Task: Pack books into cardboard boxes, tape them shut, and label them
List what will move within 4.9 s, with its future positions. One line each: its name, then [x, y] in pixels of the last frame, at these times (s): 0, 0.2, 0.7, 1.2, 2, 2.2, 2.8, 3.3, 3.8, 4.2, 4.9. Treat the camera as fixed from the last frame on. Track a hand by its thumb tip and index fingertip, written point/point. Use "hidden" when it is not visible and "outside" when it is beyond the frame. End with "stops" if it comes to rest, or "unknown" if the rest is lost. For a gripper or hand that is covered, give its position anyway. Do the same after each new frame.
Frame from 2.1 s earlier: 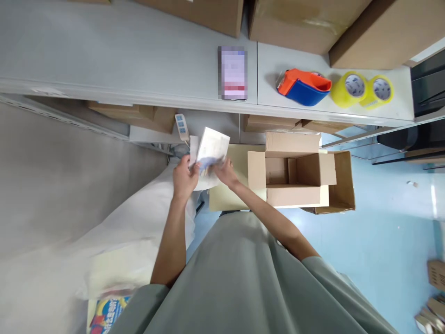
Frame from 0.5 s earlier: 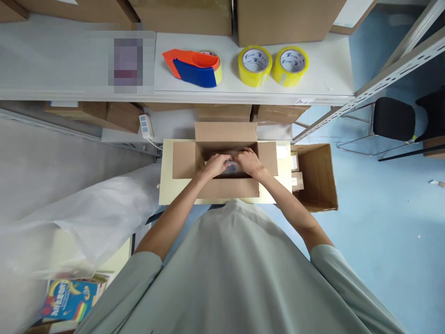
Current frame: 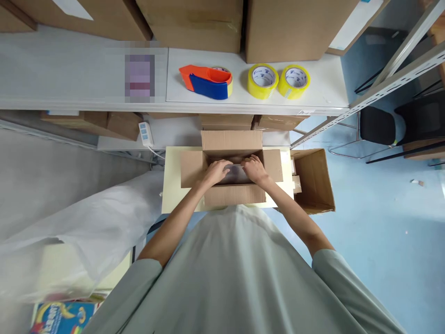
book wrapped in white foam: [236, 172] [223, 173] [223, 173] [223, 173] [223, 173] [223, 173] [223, 173] hidden hidden hidden hidden
small cardboard box with white labels: [233, 169] [233, 169] [233, 168] [224, 172] [226, 174] [226, 175] [226, 168] [225, 167] [225, 172] [232, 174] [232, 175]
left hand: [228, 170]/[234, 165] [217, 169]/[222, 164] [186, 171]/[181, 169] [190, 177]/[189, 173] [192, 206]/[205, 189] [197, 205]/[199, 184] [203, 180]/[186, 160] [203, 150]/[187, 136] [197, 170]/[195, 169] [203, 173]/[202, 172] [201, 151]/[204, 146]
right hand: [245, 167]/[242, 167] [251, 169]/[246, 168] [278, 167]/[280, 166] [257, 174]/[259, 170] [260, 199]/[248, 184] [258, 200]/[253, 182] [251, 176]/[258, 165] [250, 147]/[257, 139] [253, 171]/[253, 170] [259, 171]/[259, 171] [239, 139]/[239, 131]

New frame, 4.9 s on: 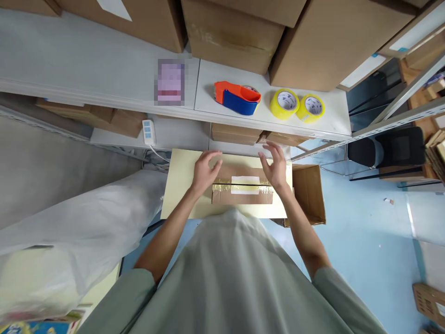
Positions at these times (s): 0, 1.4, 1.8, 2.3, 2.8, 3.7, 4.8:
orange and blue tape dispenser: [238, 98] [217, 181] [209, 193] [234, 188] [221, 184] [216, 188] [251, 189]
left hand: [220, 160]/[222, 155] [179, 182]/[185, 174] [183, 188]/[184, 190] [194, 183]/[195, 187] [214, 181]/[212, 187] [221, 192]/[225, 180] [221, 189]/[215, 181]
right hand: [261, 153]/[259, 146] [217, 193]/[222, 179] [206, 203]/[220, 187] [220, 190]/[252, 194] [209, 182]/[236, 183] [203, 187]/[231, 185] [246, 187]/[258, 185]

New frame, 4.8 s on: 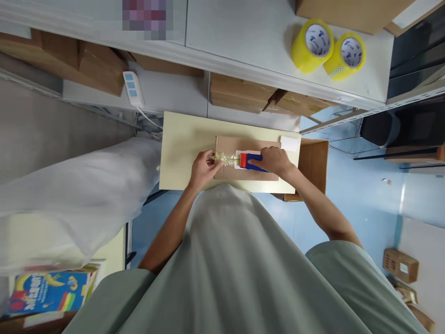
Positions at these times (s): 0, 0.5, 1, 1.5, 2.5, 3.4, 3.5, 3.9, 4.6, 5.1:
small cardboard box with white labels: [247, 159] [246, 158] [242, 159] [240, 159] [250, 160] [229, 145] stops
orange and blue tape dispenser: [255, 162] [253, 160] [300, 162] [287, 162] [289, 154] [267, 167] [267, 170] [267, 182] [279, 193] [274, 196]
left hand: [222, 161]/[215, 152] [222, 151]/[211, 154] [218, 151]/[208, 153] [218, 151]/[209, 153] [222, 154]/[219, 159] [201, 163]/[200, 159] [202, 165]/[201, 162] [207, 178]/[207, 174] [275, 201]/[276, 197] [267, 203]/[269, 198]
right hand: [249, 160]/[262, 158] [248, 160]/[256, 156] [296, 161]/[306, 162] [286, 163]/[290, 164] [288, 150]/[288, 162] [268, 168]/[266, 173] unknown

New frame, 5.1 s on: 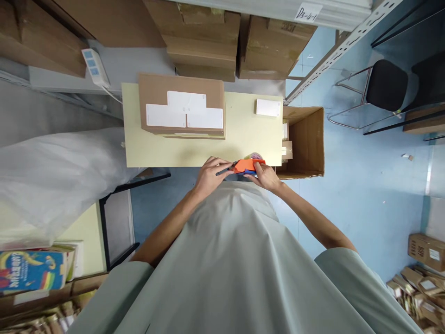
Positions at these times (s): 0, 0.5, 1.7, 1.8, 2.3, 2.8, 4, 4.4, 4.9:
small cardboard box with white labels: [182, 107] [182, 107] [182, 107] [182, 107] [182, 107] [182, 107] [197, 99] [199, 100] [205, 106]
orange and blue tape dispenser: [248, 166] [243, 171] [247, 167] [260, 161] [263, 144] [262, 141] [243, 145] [267, 147] [248, 126]
left hand: [233, 171]/[235, 164] [227, 174]/[228, 169] [225, 159]/[222, 161] [215, 152]/[212, 155] [208, 135]/[207, 137] [206, 133]/[206, 136] [210, 130]/[203, 128] [209, 134]/[201, 132] [202, 141]/[196, 135]
right hand: [244, 176]/[248, 163] [238, 180]/[244, 167] [247, 173]/[253, 162] [255, 167]/[262, 157] [259, 148]/[268, 142] [258, 146]/[267, 140] [241, 152]/[244, 144] [260, 154]/[265, 147] [248, 133]/[249, 126]

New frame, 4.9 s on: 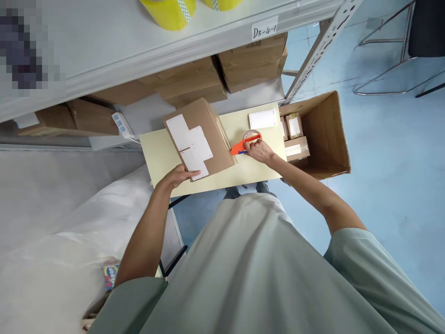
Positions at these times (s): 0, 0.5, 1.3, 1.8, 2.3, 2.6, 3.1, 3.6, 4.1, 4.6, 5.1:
small cardboard box with white labels: [199, 140] [190, 153] [188, 155] [188, 157] [184, 154] [183, 153] [185, 153] [185, 154] [184, 154] [181, 156] [180, 154]
orange and blue tape dispenser: [246, 144] [217, 172] [262, 157] [237, 157] [224, 174] [246, 184] [248, 150] [235, 156] [242, 157] [235, 156] [233, 154]
left hand: [202, 175]/[199, 166] [200, 147]/[175, 136] [218, 149]/[186, 131] [219, 166]/[198, 139] [210, 176]/[215, 155] [211, 177]/[216, 159] [211, 180]/[218, 164] [210, 182]/[218, 163] [211, 183]/[219, 163] [213, 178]/[219, 160] [212, 177]/[218, 156]
right hand: [247, 151]/[248, 142] [222, 174]/[219, 173] [257, 166]/[261, 158] [238, 164]/[239, 158] [227, 178]/[226, 177] [246, 189]/[248, 182] [246, 158]/[249, 149] [235, 161]/[236, 159] [238, 164]/[238, 163] [232, 163]/[233, 160] [229, 162]/[233, 159]

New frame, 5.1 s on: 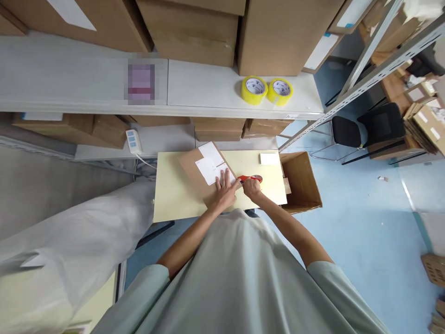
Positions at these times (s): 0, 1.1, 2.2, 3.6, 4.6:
small cardboard box with white labels: [207, 173] [209, 173] [214, 172] [235, 171] [235, 175]
orange and blue tape dispenser: [250, 179] [250, 158] [210, 88] stops
left hand: [231, 197]/[240, 179] [236, 187]/[238, 169] [215, 149]/[208, 136] [210, 173]/[208, 177] unknown
right hand: [246, 185]/[247, 184] [245, 160]/[254, 160] [229, 127]/[226, 121] [266, 166]/[263, 179] [260, 170]/[263, 181]

